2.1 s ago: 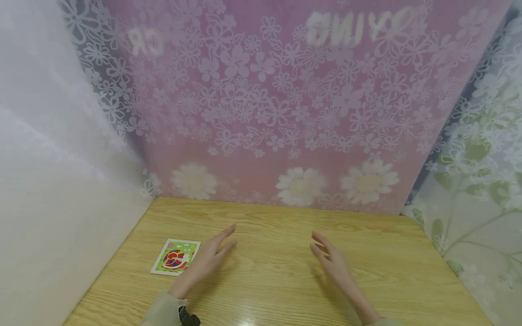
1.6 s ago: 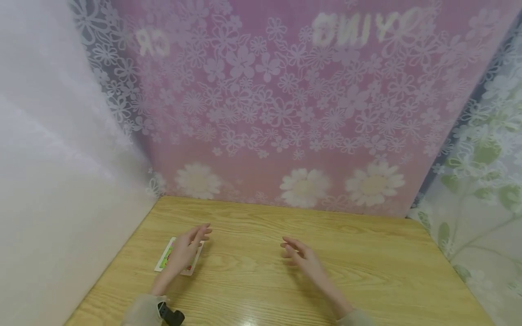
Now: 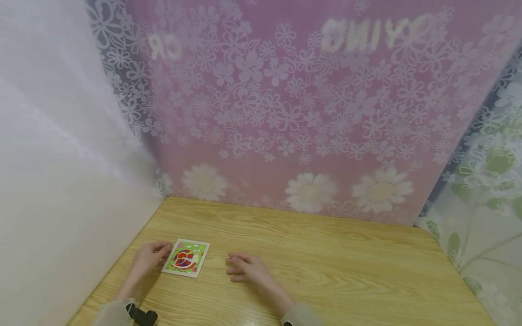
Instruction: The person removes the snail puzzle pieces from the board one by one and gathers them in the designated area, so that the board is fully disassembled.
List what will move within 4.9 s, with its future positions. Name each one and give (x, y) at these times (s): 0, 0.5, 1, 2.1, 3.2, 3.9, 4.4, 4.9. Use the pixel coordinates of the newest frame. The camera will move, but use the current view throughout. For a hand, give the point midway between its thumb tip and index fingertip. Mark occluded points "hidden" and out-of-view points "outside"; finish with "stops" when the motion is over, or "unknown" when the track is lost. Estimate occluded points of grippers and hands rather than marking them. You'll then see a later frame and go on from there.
square snail puzzle board: (186, 258) (193, 257) (200, 258) (210, 258) (226, 259) (235, 261) (241, 261) (247, 262)
left hand: (178, 246) (185, 245) (191, 246) (199, 250) (215, 250) (224, 252) (230, 252) (236, 253)
right hand: (236, 256) (228, 257) (228, 256) (236, 257) (252, 258) (261, 258) (268, 257) (276, 259)

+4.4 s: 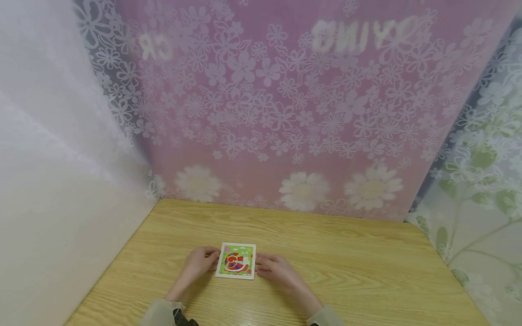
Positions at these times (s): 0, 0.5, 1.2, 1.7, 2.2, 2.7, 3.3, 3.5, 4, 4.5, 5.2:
square snail puzzle board: (237, 261) (242, 261) (252, 264) (258, 263) (266, 264) (274, 265) (283, 268) (285, 269) (289, 271) stops
left hand: (225, 253) (231, 253) (242, 253) (248, 254) (256, 254) (263, 256) (271, 258) (274, 259) stops
right hand: (263, 257) (271, 258) (282, 259) (287, 260) (295, 261) (303, 262) (312, 265) (314, 266) (317, 268) stops

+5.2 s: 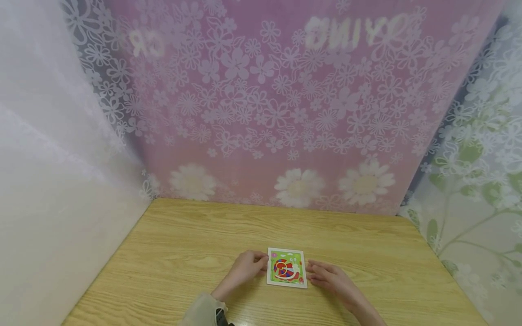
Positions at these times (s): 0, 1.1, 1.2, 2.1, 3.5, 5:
left hand: (274, 257) (267, 239) (268, 239) (272, 239) (279, 246) (279, 241)
right hand: (316, 263) (295, 263) (293, 266) (288, 276) stops

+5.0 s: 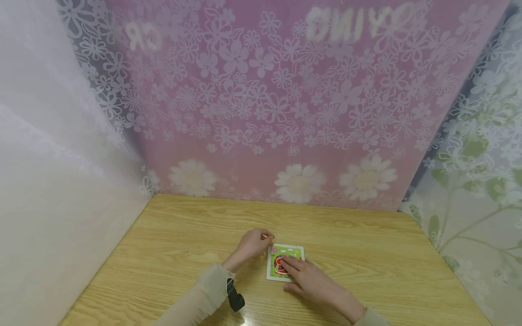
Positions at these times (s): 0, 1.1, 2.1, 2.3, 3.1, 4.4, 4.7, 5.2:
green and pink puzzle piece: (275, 249) (275, 248) (276, 243) (272, 244) (241, 241) (195, 231) stops
left hand: (279, 237) (281, 240) (278, 239) (275, 239) (244, 235) (199, 225) stops

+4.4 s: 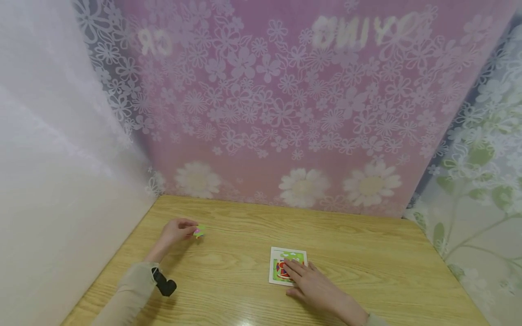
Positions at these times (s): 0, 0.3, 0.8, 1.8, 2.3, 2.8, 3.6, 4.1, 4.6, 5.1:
left hand: (203, 227) (203, 228) (205, 226) (206, 225) (210, 220) (225, 223) (252, 228) (269, 233) (282, 240) (289, 247)

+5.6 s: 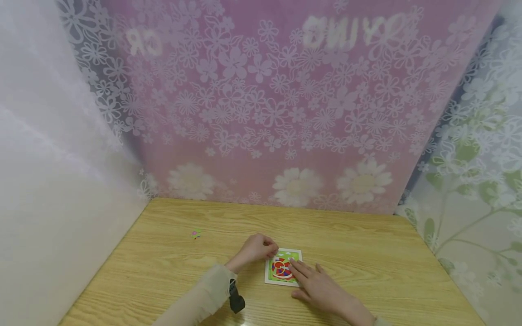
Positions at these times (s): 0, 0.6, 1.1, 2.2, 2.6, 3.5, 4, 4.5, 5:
green and white puzzle piece: (283, 255) (284, 255) (285, 253) (280, 244) (269, 244) (238, 239) (223, 230) (217, 233) (217, 235)
left hand: (283, 248) (286, 247) (287, 247) (282, 240) (271, 240) (241, 236) (227, 227) (220, 229) (221, 232)

